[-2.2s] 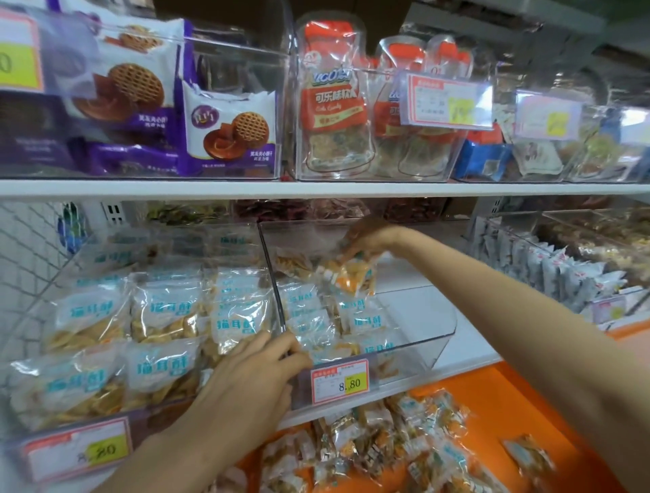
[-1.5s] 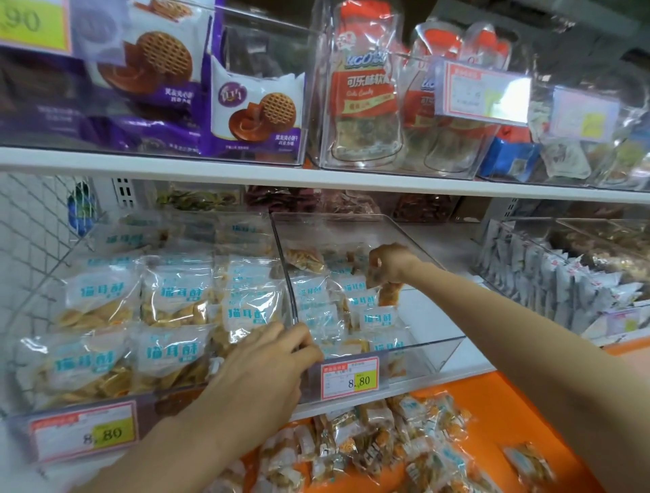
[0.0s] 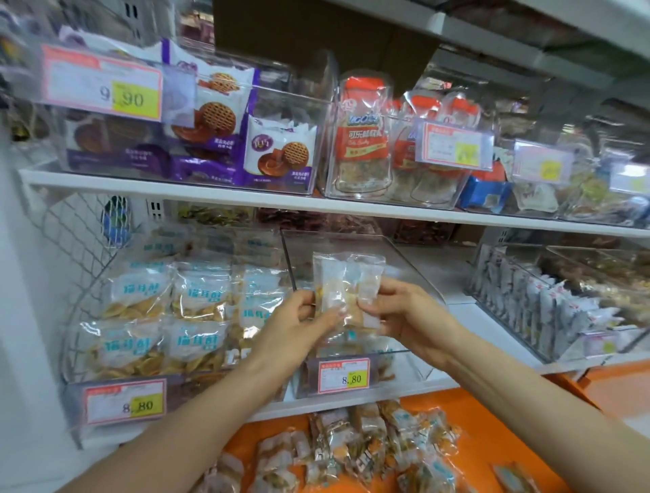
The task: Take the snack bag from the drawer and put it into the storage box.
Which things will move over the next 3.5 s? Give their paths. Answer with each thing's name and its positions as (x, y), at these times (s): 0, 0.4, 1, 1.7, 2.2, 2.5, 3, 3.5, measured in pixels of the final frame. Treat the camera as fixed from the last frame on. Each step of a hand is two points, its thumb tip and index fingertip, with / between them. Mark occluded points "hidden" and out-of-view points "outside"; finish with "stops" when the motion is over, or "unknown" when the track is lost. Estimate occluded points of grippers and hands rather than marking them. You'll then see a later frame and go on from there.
clear snack bag with teal label: (347, 291) (361, 335) (348, 350) (396, 281) (389, 303) (386, 295) (379, 299) (379, 296)
left hand: (343, 305)/(334, 295) (330, 326)/(359, 305) (338, 323)/(335, 314) (329, 367)/(336, 341) (323, 375)/(336, 356) (324, 385)/(337, 361) (325, 387)/(338, 363) (326, 380)/(345, 348)
right hand: (357, 318)/(341, 296) (376, 336)/(342, 319) (361, 350)/(342, 326) (390, 266)/(391, 262) (384, 289)/(393, 288) (382, 282)/(388, 283) (370, 298)/(372, 291) (397, 320)/(378, 309)

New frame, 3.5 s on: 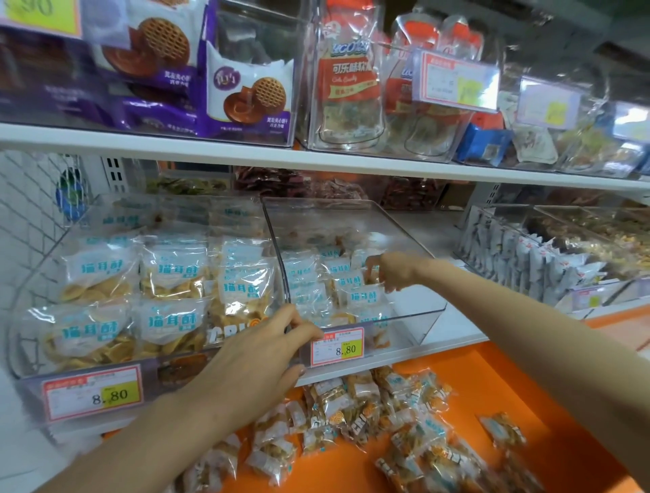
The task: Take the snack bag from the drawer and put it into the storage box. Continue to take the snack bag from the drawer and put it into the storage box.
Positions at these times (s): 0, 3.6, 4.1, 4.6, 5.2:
clear snack bag with teal label: hidden outside outside (429, 457) (434, 335)
clear snack bag with teal label: hidden hidden hidden (424, 469) (435, 361)
clear snack bag with teal label: hidden hidden hidden (365, 426) (353, 288)
clear snack bag with teal label: hidden hidden hidden (347, 397) (334, 300)

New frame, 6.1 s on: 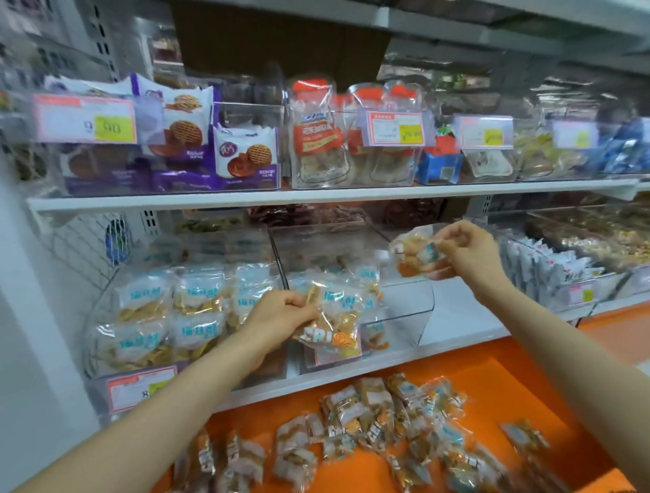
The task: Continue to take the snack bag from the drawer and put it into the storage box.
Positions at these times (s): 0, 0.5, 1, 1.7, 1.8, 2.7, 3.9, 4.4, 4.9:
clear snack bag with teal label: (416, 254) (373, 276) (366, 272) (369, 256) (369, 256) hidden hidden hidden hidden
clear snack bag with teal label: (333, 317) (310, 303) (313, 308) (347, 316) (355, 321) (392, 278) (374, 270) hidden hidden
clear snack bag with teal label: hidden hidden hidden hidden hidden (338, 290) (338, 290) (354, 264) (371, 299)
left hand: (319, 307)/(316, 318) (295, 295)/(294, 299) (300, 302)/(296, 303) (336, 309)/(334, 310) (347, 312)/(347, 312) (331, 337)/(336, 314) (329, 327)/(334, 316) (318, 295)/(324, 288) (357, 296)/(354, 281)
right hand: (439, 244)/(438, 244) (375, 276)/(374, 272) (372, 286)/(378, 284) (360, 282)/(351, 285) (362, 315)/(351, 304) (393, 275)/(387, 265) (385, 269)/(367, 261) (359, 272)/(357, 259) (379, 296)/(373, 269)

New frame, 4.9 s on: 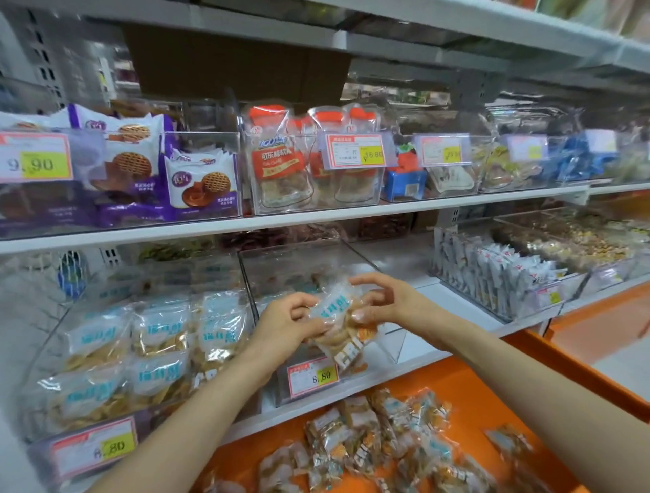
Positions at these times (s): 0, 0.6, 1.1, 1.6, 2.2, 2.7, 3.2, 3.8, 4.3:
clear snack bag with teal label: (342, 325) (368, 294) (365, 320) (356, 332) (361, 339) (359, 336) (359, 336) hidden hidden
clear snack bag with teal label: (296, 328) (302, 330) (301, 323) (308, 300) (311, 302) (354, 291) (384, 278) (366, 308) (373, 328)
left hand: (330, 322)/(326, 305) (318, 339)/(316, 310) (304, 321)/(305, 308) (295, 278)/(299, 278) (294, 277)/(298, 284) (342, 301)/(349, 286) (328, 319)/(334, 310) (363, 304)/(358, 289) (380, 327)/(372, 309)
right hand: (351, 320)/(344, 292) (379, 290)/(377, 279) (373, 318)/(365, 306) (360, 322)/(350, 316) (359, 323)/(359, 322) (345, 265)/(347, 289) (389, 280)/(387, 266) (430, 280)/(426, 277) (426, 277)/(423, 280)

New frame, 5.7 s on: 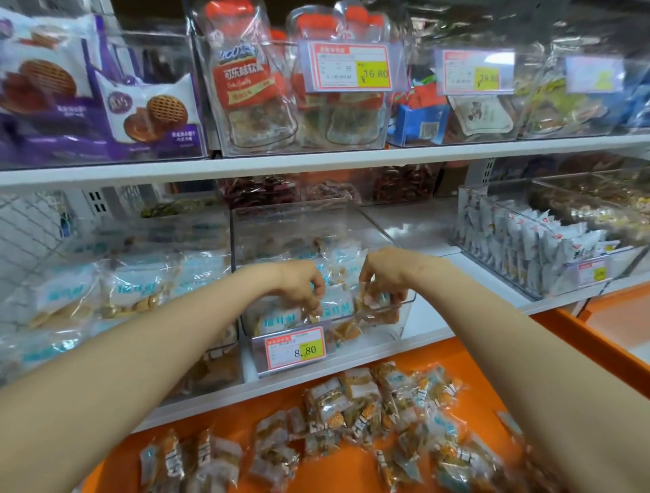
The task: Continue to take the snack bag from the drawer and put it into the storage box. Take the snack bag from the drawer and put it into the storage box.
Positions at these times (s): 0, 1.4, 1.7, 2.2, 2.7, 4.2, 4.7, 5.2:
clear snack bag with teal label: (378, 303) (379, 268) (380, 271) (382, 265) (376, 300) (375, 318) stops
left hand: (322, 308)/(324, 300) (356, 304)/(353, 294) (361, 300)/(357, 298) (351, 281)/(351, 275) (343, 280)/(348, 282) (320, 297)/(326, 285) (286, 492)/(290, 471) outside
right hand: (370, 295)/(362, 290) (381, 234)/(382, 241) (376, 248)/(379, 253) (388, 239)/(392, 246) (373, 278)/(370, 283) (372, 296)/(374, 296) (325, 419)/(328, 409) outside

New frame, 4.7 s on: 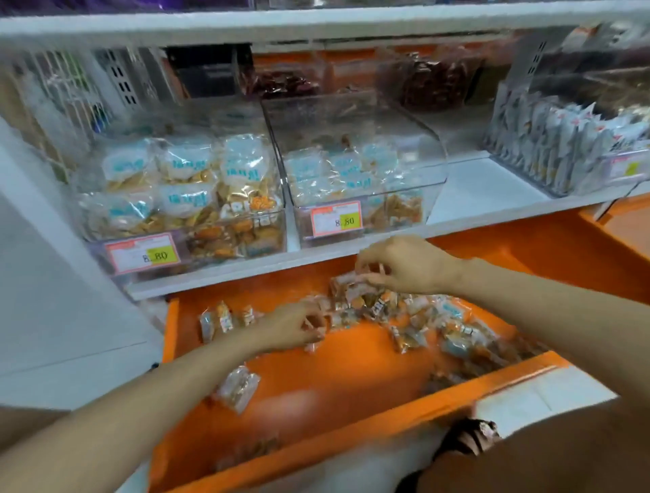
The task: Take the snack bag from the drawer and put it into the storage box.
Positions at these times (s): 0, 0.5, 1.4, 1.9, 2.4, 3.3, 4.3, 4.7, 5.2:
clear snack bags with white strips: (238, 388) (240, 391) (268, 413) (268, 413) (283, 418) (274, 370) (379, 124) (391, 144) hidden
bunch of clear snack bags: (306, 332) (306, 332) (306, 342) (314, 348) (331, 361) (299, 323) (400, 276) (426, 197) (370, 167)
left hand: (324, 331)/(326, 321) (248, 376)/(249, 376) (227, 368)/(219, 344) (236, 372)/(229, 365) (283, 419)/(286, 406) (265, 371)/(263, 360) (374, 127)/(358, 119) (373, 127)/(355, 111) (337, 171)/(341, 148)
right hand: (359, 274)/(360, 270) (349, 349)/(350, 351) (310, 353)/(314, 350) (325, 358)/(328, 354) (340, 342)/(336, 344) (305, 328)/(308, 329) (418, 250)/(404, 249) (456, 169)/(447, 157) (410, 152)/(401, 135)

